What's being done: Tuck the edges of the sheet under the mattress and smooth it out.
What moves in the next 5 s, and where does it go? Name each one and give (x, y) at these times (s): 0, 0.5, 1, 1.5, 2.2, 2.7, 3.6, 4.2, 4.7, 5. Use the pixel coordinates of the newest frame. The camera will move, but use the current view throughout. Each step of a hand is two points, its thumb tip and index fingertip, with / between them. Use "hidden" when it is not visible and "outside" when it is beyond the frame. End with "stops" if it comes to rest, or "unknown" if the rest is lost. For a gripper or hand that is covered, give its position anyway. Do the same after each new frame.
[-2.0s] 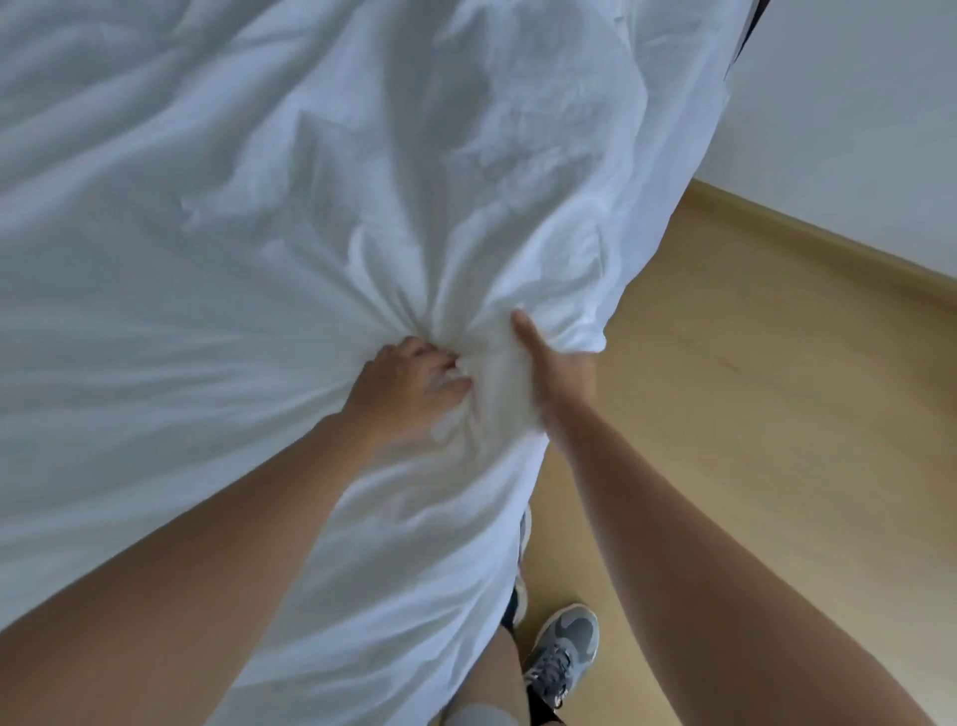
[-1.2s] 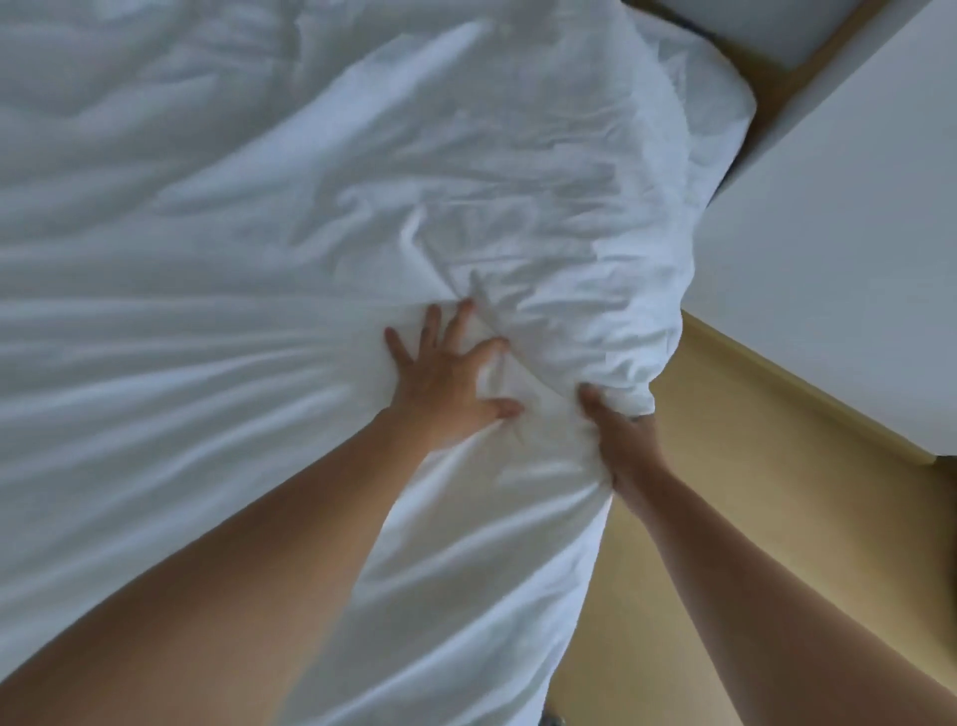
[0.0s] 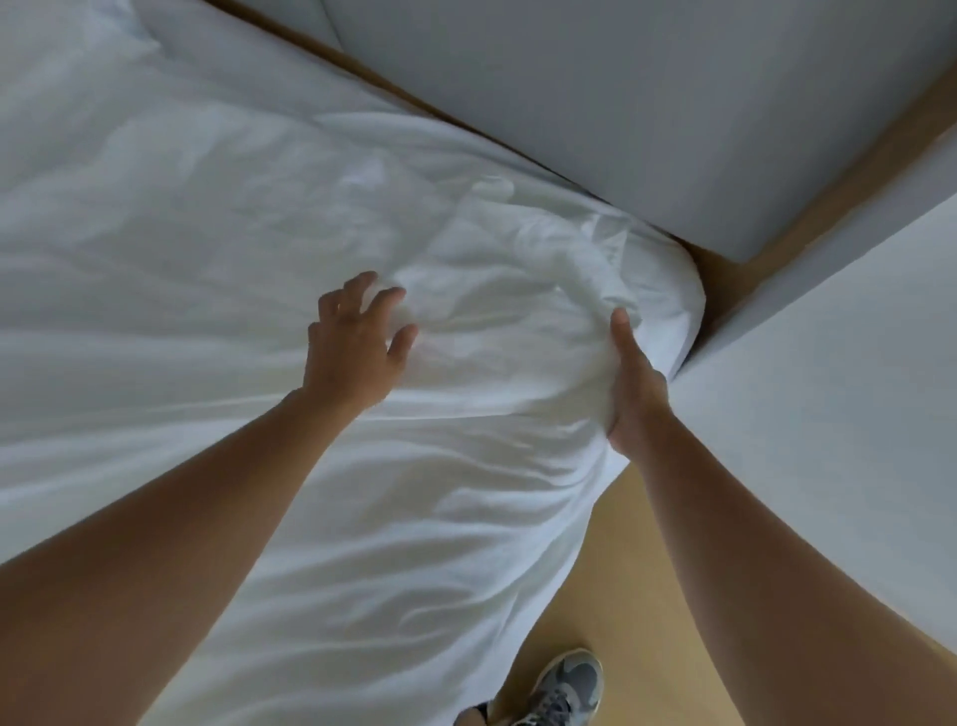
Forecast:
white bed sheet: (284, 344) (338, 261) (349, 263) (360, 312) (16, 273) hidden hidden hidden hidden hidden
left hand: (407, 331)/(395, 290) (480, 244)/(482, 232) (542, 266)/(554, 248) (554, 344)/(545, 337) (380, 245)/(422, 302) outside outside unknown
right hand: (603, 304)/(598, 350) (694, 286)/(714, 294) (675, 257)/(693, 260) (709, 329)/(692, 388) (412, 282)/(377, 320) outside outside outside outside outside

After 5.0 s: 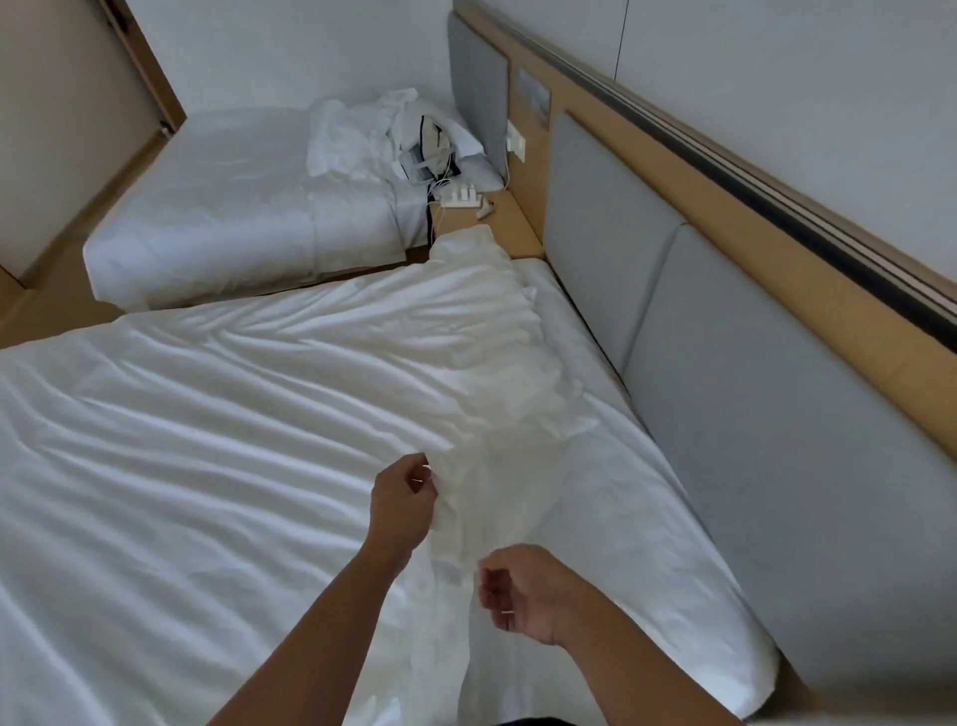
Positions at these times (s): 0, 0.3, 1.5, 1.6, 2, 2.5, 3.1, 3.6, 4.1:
white bed sheet: (239, 479) (233, 481) (251, 482) (257, 482) (275, 459) (265, 465) (273, 459) (271, 464) (265, 463)
left hand: (429, 489)/(449, 465) (462, 528)/(478, 515) (448, 536)/(460, 549) (455, 525)/(466, 525) (473, 518)/(478, 499) (486, 538)/(489, 511) (465, 518)/(462, 458) (478, 515)/(484, 508) (451, 496)/(464, 489)
right hand: (487, 575)/(484, 575) (549, 500)/(543, 513) (489, 489)/(481, 520) (485, 487)/(474, 518) (494, 471)/(521, 499) (524, 535)/(527, 536) (516, 492)/(525, 525) (494, 519)/(475, 518) (489, 527)/(487, 535)

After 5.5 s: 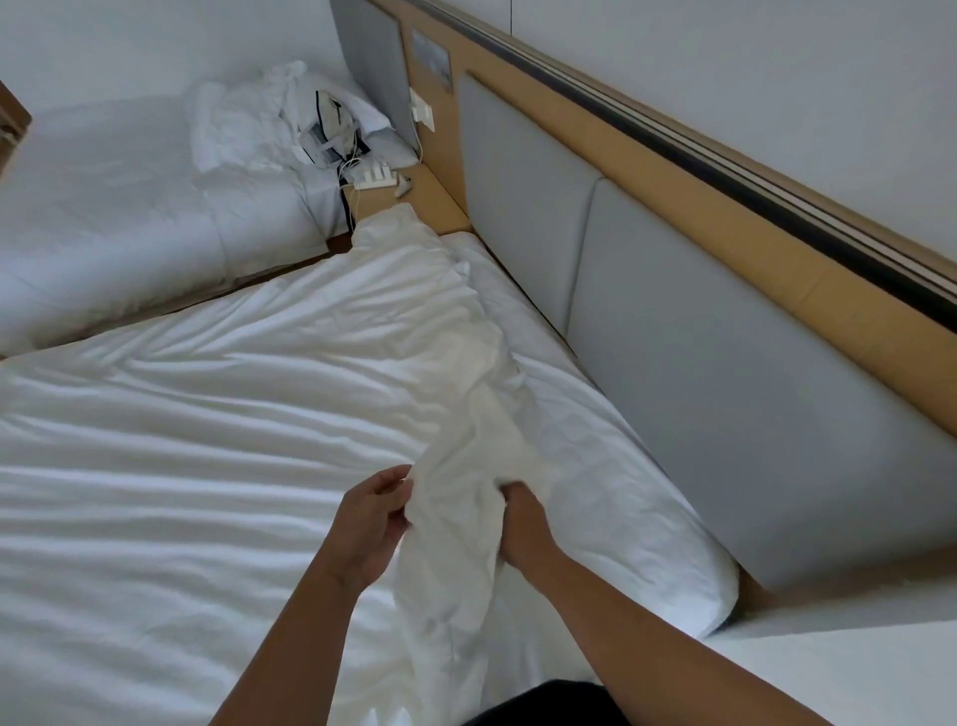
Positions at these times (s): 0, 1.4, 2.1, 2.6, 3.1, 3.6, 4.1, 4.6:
white bed sheet: (224, 486) (214, 493) (209, 502) (222, 495) (234, 483) (215, 496) (231, 492) (238, 501)
left hand: (412, 488)/(423, 477) (363, 614)/(381, 608) (456, 509)/(463, 499) (453, 510)/(459, 516) (427, 481)/(443, 487) (435, 495)/(445, 505) (447, 495)/(453, 506) (447, 522)/(461, 502)
right hand: (489, 487)/(475, 498) (492, 465)/(474, 472) (485, 493)/(466, 500) (470, 495)/(457, 508) (492, 541)/(484, 542) (466, 494)/(457, 472) (450, 505)/(436, 520) (477, 497)/(462, 509)

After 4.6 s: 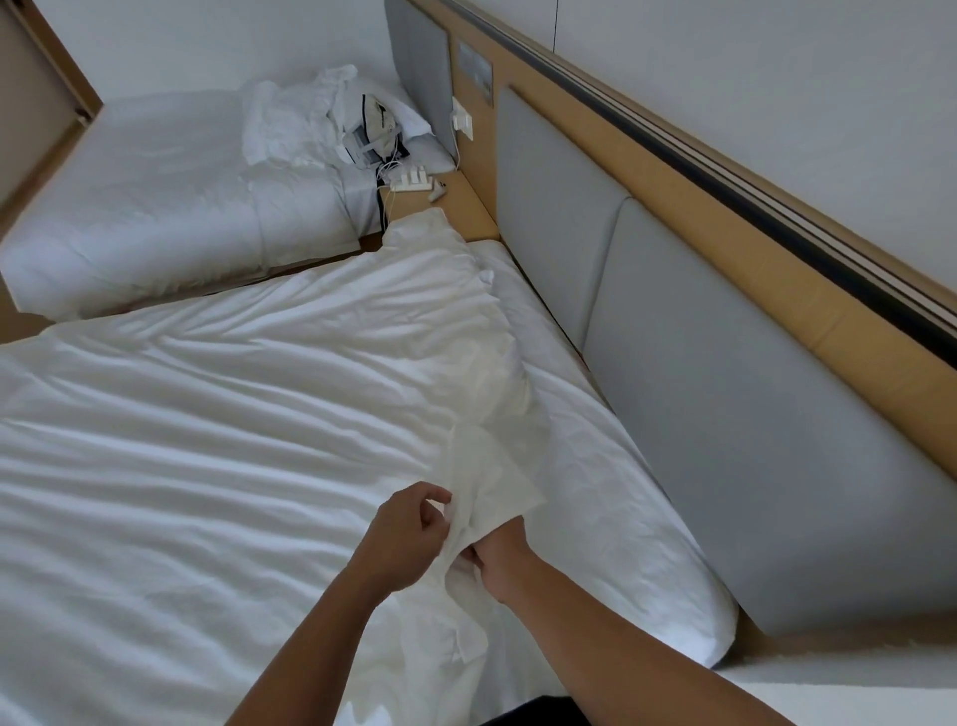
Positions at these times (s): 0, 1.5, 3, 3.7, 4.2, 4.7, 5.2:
white bed sheet: (239, 479) (244, 468) (391, 416) (541, 433) (544, 580) (514, 601) (428, 580)
left hand: (436, 523)/(452, 505) (456, 496)/(446, 503) (578, 540)/(583, 522) (684, 539)/(657, 515) (677, 556)/(651, 539) (671, 556)/(677, 536) outside/(393, 705)
right hand: (469, 502)/(452, 512) (485, 520)/(488, 514) (647, 608)/(648, 602) (732, 633)/(707, 624) (622, 674)/(592, 670) (539, 719)/outside outside

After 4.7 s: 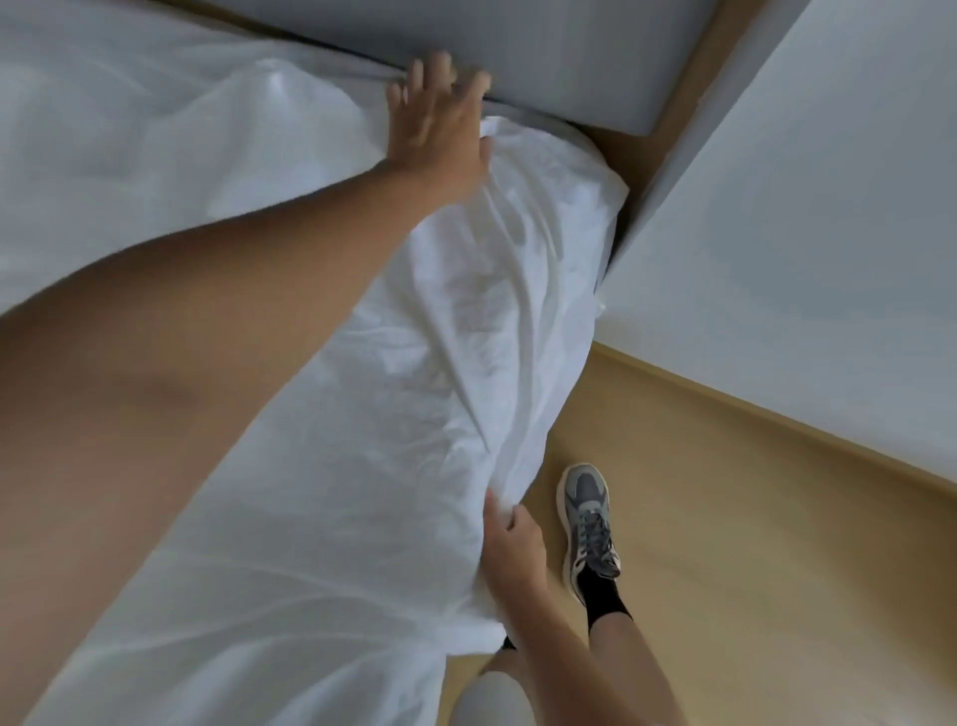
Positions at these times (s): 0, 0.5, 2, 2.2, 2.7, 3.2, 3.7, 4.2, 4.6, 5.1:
white bed sheet: (344, 404) (182, 518) outside outside outside outside outside outside outside outside
left hand: (480, 142)/(468, 108) (341, 693)/(316, 666) outside outside outside outside outside outside outside outside
right hand: (492, 479)/(489, 526) (440, 615)/(474, 615) outside outside outside outside outside outside outside outside

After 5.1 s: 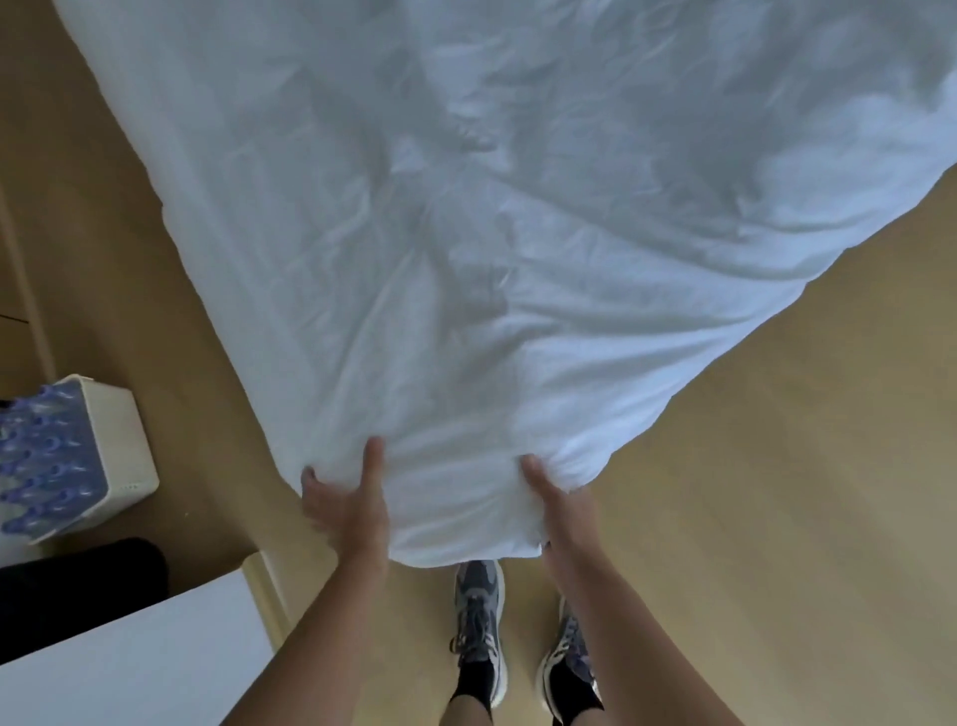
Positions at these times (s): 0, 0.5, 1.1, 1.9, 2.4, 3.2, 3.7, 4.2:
white bed sheet: (478, 210) (453, 256) (439, 273) (518, 142) (711, 21) outside outside outside
left hand: (372, 439)/(326, 466) (362, 487)/(367, 482) (395, 526)/(391, 524) (618, 309)/(577, 248) (827, 176)/(763, 162) outside outside outside
right hand: (525, 453)/(534, 450) (599, 353)/(587, 360) (585, 420)/(570, 431) (780, 226)/(729, 249) (866, 194)/(833, 222) outside outside outside

